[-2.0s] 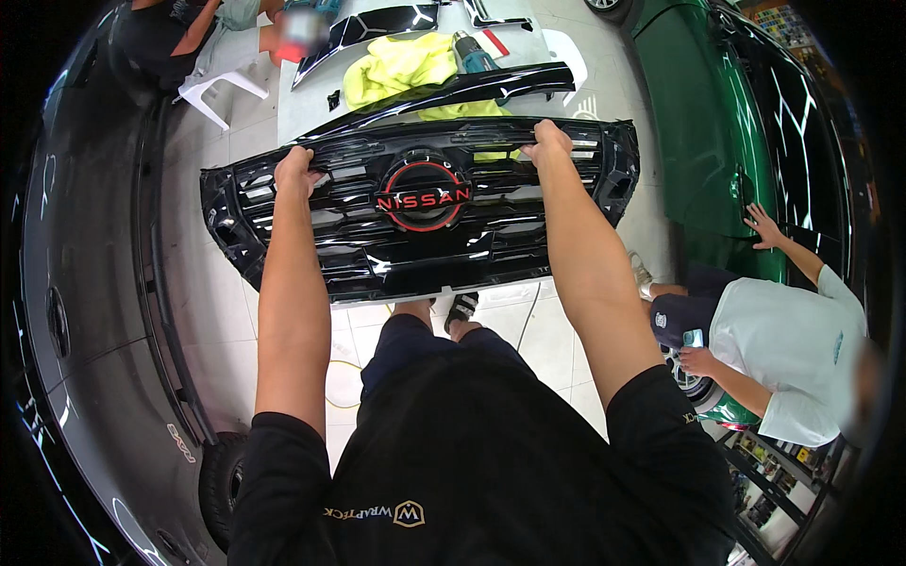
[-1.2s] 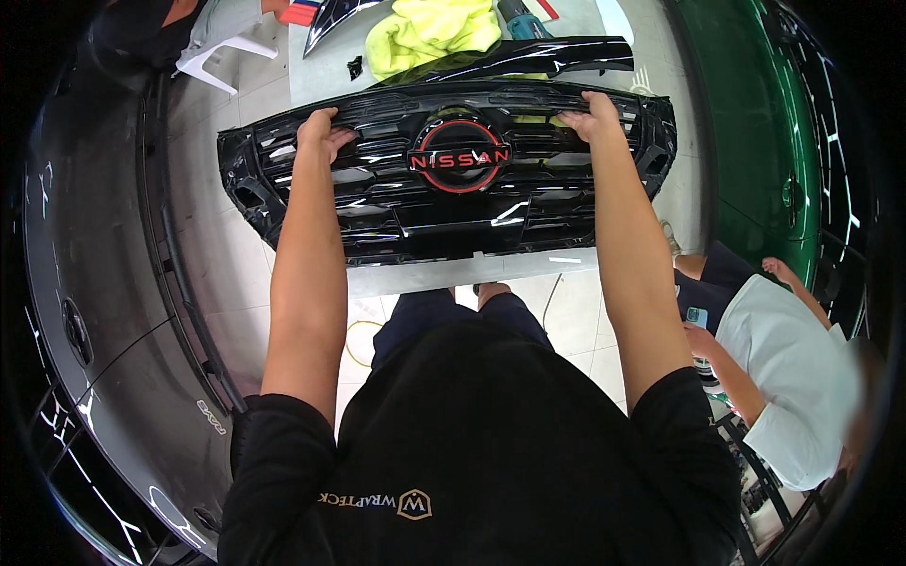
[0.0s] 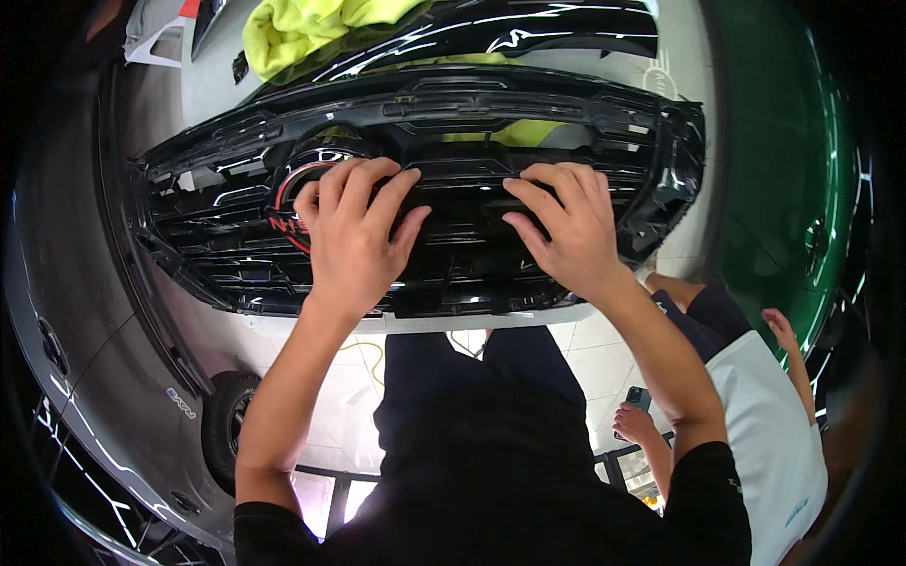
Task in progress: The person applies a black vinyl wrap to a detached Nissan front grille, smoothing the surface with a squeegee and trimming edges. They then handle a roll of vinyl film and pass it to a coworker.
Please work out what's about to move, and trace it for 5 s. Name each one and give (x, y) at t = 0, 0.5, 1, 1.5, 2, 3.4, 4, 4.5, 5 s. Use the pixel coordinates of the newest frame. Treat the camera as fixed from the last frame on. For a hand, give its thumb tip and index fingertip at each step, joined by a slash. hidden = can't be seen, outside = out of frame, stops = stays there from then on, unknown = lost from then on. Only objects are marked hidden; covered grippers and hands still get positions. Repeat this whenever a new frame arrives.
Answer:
left hand: (416, 215)/(415, 182) (418, 212)/(422, 188) (421, 211)/(422, 191) (419, 211)/(421, 190) (421, 212)/(425, 193) (427, 215)/(426, 197) (433, 223)/(429, 205) (433, 228)/(430, 209) (443, 231)/(436, 210)
right hand: (518, 218)/(515, 188) (523, 210)/(511, 185) (521, 210)/(512, 184) (520, 208)/(514, 183) (522, 207)/(513, 185) (543, 166)/(542, 154) outside outside outside

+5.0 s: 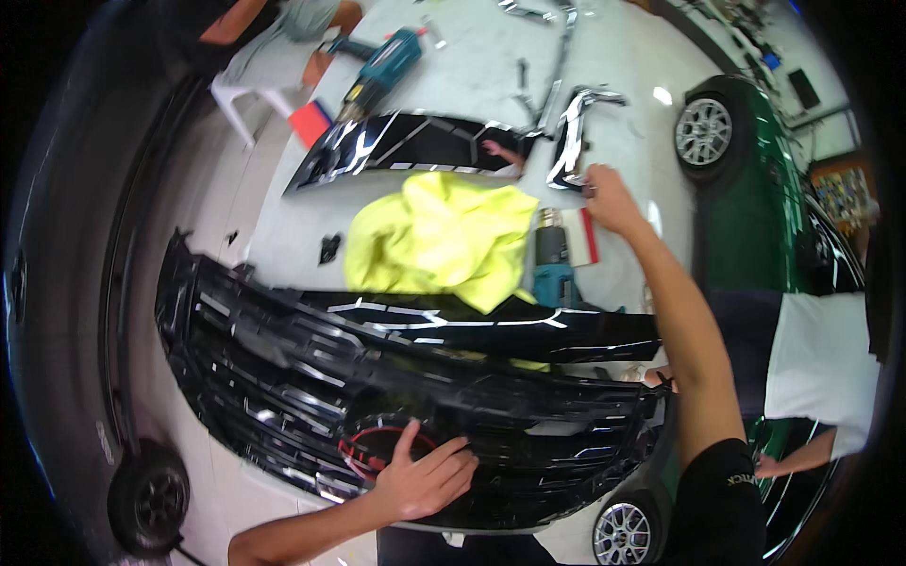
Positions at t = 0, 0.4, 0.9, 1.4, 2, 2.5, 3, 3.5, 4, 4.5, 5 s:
white and red squeegee: (578, 236) (578, 236) (577, 225) (665, 313) (537, 463) (514, 471) (498, 481) (515, 480) (509, 475) (514, 471) (517, 470)
left hand: (468, 479)/(469, 466) (470, 485)/(476, 466) (468, 472)/(473, 463) (465, 466)/(473, 458) (458, 459)/(472, 458) (463, 458)/(475, 459) (449, 462)/(472, 453) (461, 464)/(481, 447) (463, 462)/(479, 437) (468, 458)/(485, 428) (465, 450)/(480, 429)
right hand: (596, 195)/(589, 181) (582, 197)/(595, 189) (571, 238)/(604, 234) (648, 328)/(652, 297) (510, 470)/(528, 456) (497, 472)/(508, 466) (486, 476)/(499, 474) (496, 476)/(516, 468) (487, 470)/(511, 456) (495, 468)/(520, 448) (498, 467)/(520, 447)

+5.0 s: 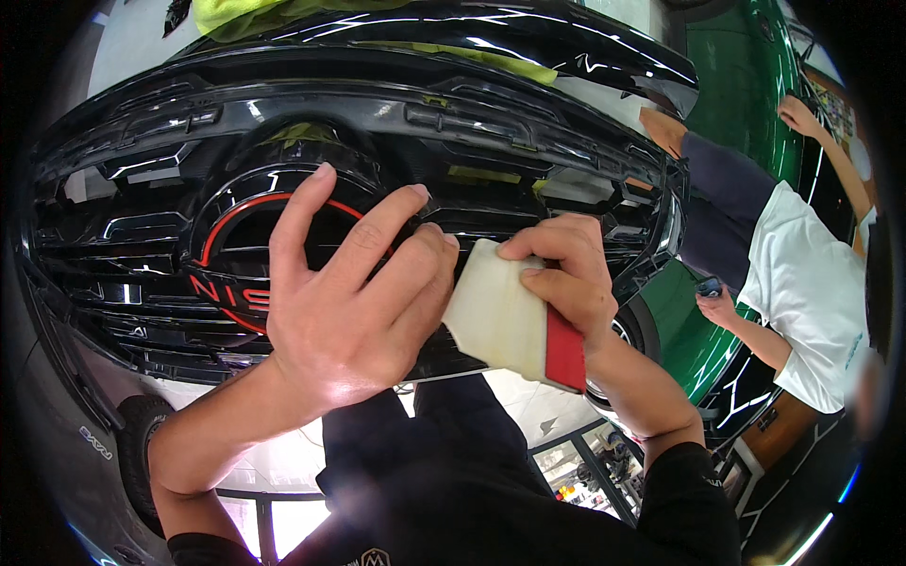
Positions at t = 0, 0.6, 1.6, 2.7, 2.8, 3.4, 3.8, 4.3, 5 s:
white and red squeegee: (514, 316) (743, 291) (782, 125) outside stops
left hand: (419, 292)/(439, 248) (431, 307)/(455, 292) (459, 319)/(469, 290) (462, 309)/(473, 224) (461, 307)/(472, 220) (469, 296)/(478, 208) (186, 413)/(172, 375) (164, 454)/(173, 423) (215, 447)/(222, 419)
right hand: (481, 313)/(519, 276) (706, 268)/(737, 243) (750, 118)/(758, 92) (506, 301)/(532, 214) (503, 299)/(528, 211) (489, 272)/(525, 192) (632, 279)/(653, 240) (602, 268)/(619, 219) (568, 286)/(575, 213)

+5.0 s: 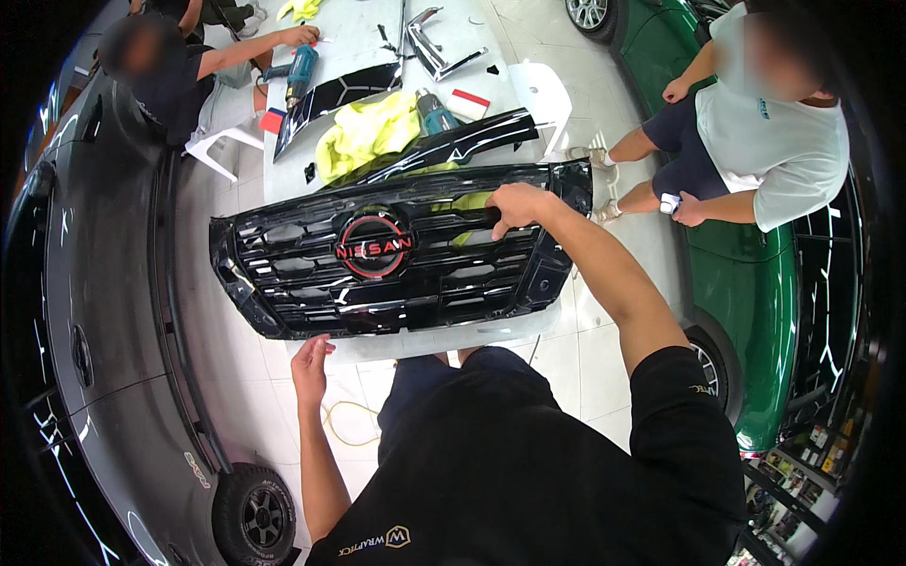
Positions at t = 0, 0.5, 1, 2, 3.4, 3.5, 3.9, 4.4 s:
left hand: (323, 338)/(330, 337) (328, 350)/(332, 349) (308, 385)/(316, 377) (309, 396)/(315, 392) (327, 339)/(300, 306) (327, 339)/(300, 307) (326, 337)/(301, 307) (328, 314)/(299, 276)
right hand: (498, 241)/(493, 210) (510, 317)/(512, 320) (540, 362)/(540, 367) (497, 385)/(499, 390) (484, 324)/(502, 283) (482, 324)/(498, 282) (481, 322)/(494, 281) (469, 298)/(478, 251)

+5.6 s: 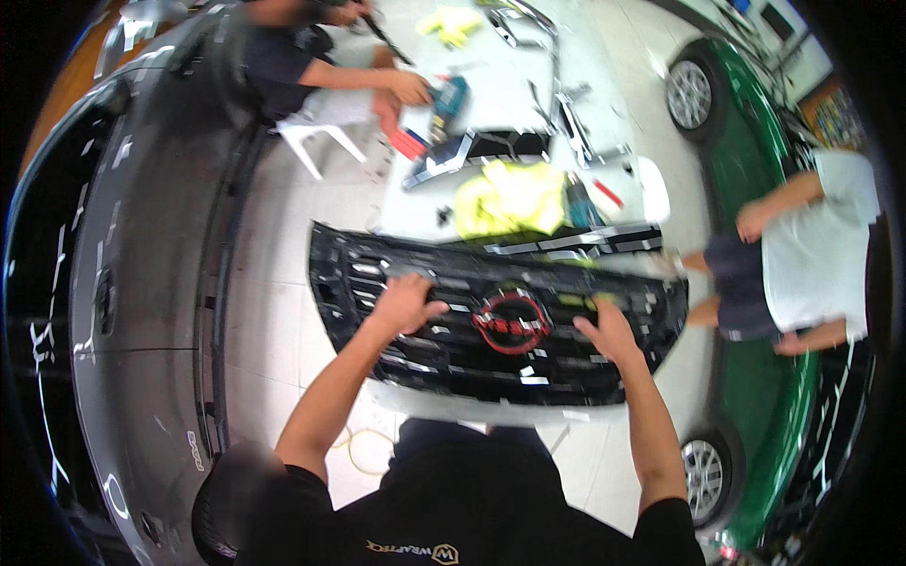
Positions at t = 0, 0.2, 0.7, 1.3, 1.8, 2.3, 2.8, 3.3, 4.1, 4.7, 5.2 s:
left hand: (444, 308)/(429, 285) (445, 306)/(426, 284) (449, 311)/(428, 286) (463, 308)/(430, 289) (413, 303)/(411, 308) (387, 287)/(403, 281) (389, 289)/(407, 285) (384, 289)/(402, 283) (401, 337)/(414, 343) (403, 318)/(414, 315) (396, 333)/(407, 337)
right hand: (579, 322)/(595, 300) (580, 327)/(596, 304) (576, 329)/(592, 307) (564, 327)/(589, 305) (617, 327)/(623, 329) (624, 317)/(609, 309) (625, 319)/(609, 310) (616, 326)/(596, 318) (592, 358)/(579, 357) (591, 346)/(581, 342) (590, 362)/(575, 359)

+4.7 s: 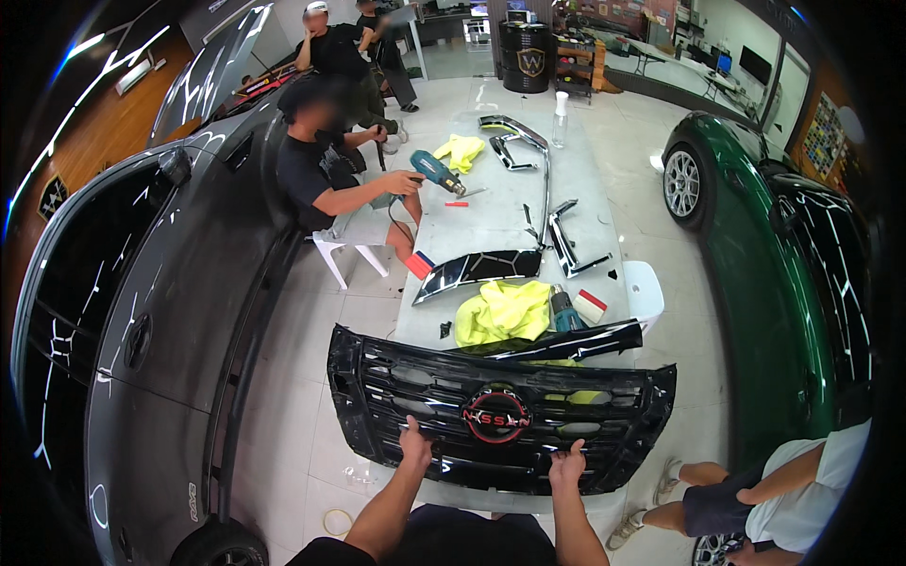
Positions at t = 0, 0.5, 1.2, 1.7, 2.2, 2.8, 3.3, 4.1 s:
left hand: (407, 414)/(418, 413) (400, 426)/(410, 432) (417, 438)/(431, 441) (412, 438)/(423, 442) (408, 434)/(422, 438) (427, 439)/(426, 438) (431, 440)/(433, 446) (427, 442)/(431, 453)
right hand: (582, 439)/(574, 437) (581, 454)/(567, 452) (579, 458)/(567, 455) (575, 462)/(564, 460) (569, 464)/(560, 461) (551, 461)/(561, 459) stops

